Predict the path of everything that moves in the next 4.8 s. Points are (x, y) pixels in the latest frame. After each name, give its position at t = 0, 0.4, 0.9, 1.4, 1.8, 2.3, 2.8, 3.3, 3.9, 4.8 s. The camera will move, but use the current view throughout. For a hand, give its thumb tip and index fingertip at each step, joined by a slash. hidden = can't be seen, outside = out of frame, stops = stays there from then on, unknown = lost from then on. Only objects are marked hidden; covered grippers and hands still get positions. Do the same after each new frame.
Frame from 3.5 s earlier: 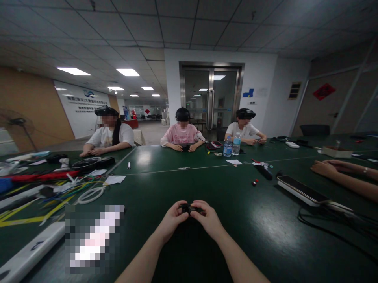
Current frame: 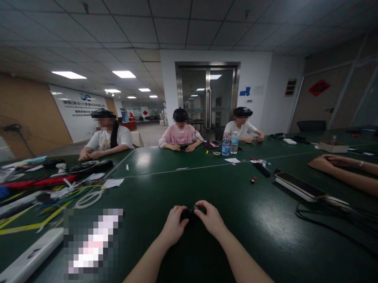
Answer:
tiny dark plastic piece: (196, 208) (204, 198) (208, 195) (205, 197) hidden hidden hidden hidden hidden hidden
right hand: (196, 211)/(195, 206) (204, 202)/(203, 195) (208, 199)/(210, 191) (205, 202)/(204, 194) (193, 218)/(190, 211) stops

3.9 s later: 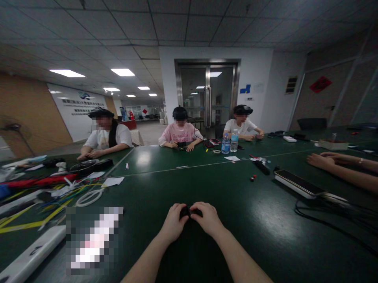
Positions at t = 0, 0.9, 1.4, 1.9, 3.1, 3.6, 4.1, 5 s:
tiny dark plastic piece: hidden hidden hidden hidden (196, 206) (209, 193) (204, 196) hidden
right hand: (193, 215)/(190, 210) (193, 215)/(190, 209) (193, 215)/(190, 209) (193, 215)/(191, 209) (196, 210)/(194, 205) (209, 197)/(211, 188) (204, 200)/(203, 193) (194, 217)/(189, 210)

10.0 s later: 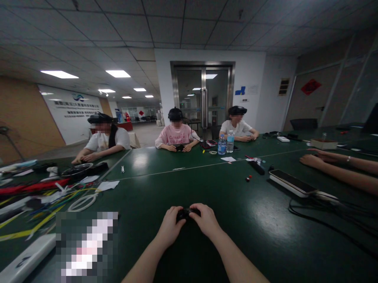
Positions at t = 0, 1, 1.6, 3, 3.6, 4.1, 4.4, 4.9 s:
right hand: (192, 213)/(189, 209) (209, 195)/(208, 188) (191, 216)/(187, 211) (191, 220)/(187, 211) (191, 205)/(191, 205) (188, 208)/(188, 209) (194, 201)/(192, 204) (188, 214)/(186, 208)

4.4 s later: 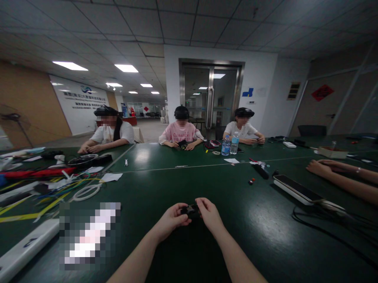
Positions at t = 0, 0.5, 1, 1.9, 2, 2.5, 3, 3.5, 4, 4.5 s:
tiny dark plastic piece: hidden hidden hidden (203, 195) (207, 193) (213, 188) (197, 199) hidden hidden hidden
right hand: (197, 200)/(194, 202) (190, 212)/(188, 205) (190, 212)/(187, 207) (203, 197)/(203, 191) (206, 196)/(207, 190) (213, 192)/(213, 184) (198, 202)/(197, 195) (192, 212)/(188, 207) stops

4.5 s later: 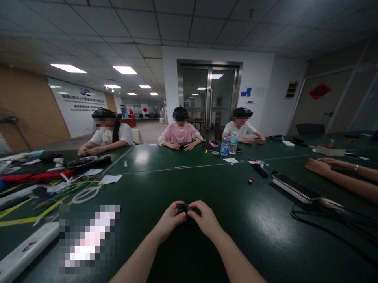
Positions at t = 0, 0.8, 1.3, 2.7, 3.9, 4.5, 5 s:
right hand: (190, 212)/(187, 208) (189, 212)/(186, 210) (191, 212)/(189, 200) (191, 217)/(188, 210) (191, 215)/(188, 210) (190, 216)/(187, 211) (198, 206)/(196, 202)

